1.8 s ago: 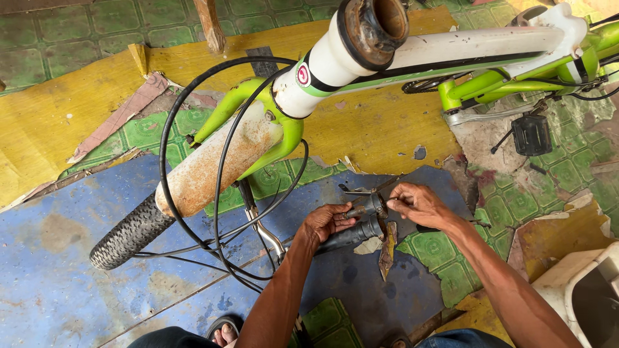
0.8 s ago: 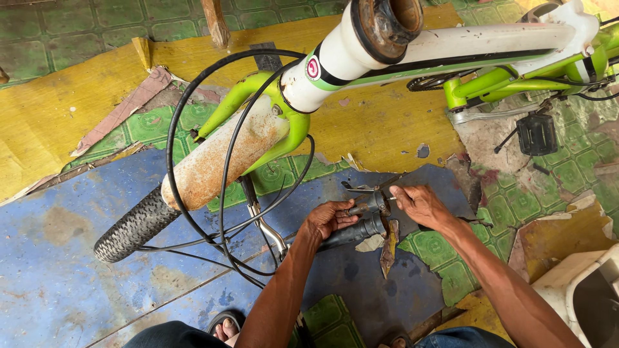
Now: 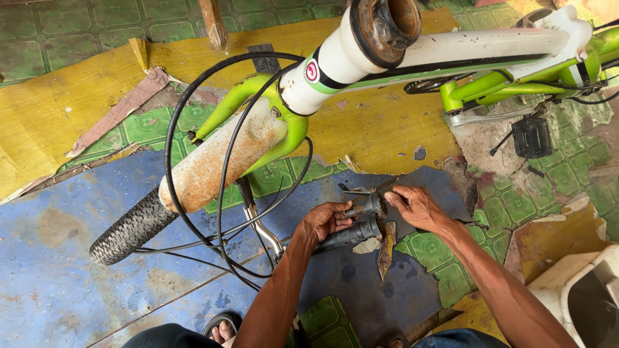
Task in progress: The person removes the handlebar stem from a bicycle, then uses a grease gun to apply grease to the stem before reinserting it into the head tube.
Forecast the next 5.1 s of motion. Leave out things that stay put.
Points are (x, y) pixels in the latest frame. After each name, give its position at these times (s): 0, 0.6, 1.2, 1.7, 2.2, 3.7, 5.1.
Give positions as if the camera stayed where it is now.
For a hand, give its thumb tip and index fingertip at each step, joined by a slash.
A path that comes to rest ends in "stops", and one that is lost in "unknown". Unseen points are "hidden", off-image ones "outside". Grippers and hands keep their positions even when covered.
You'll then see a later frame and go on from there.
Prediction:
right hand: (387, 196)/(388, 200) (389, 199)/(390, 202) (390, 202)/(391, 208) (392, 196)/(397, 213) (393, 198)/(397, 211) (388, 208)/(390, 212) (388, 210)/(389, 211)

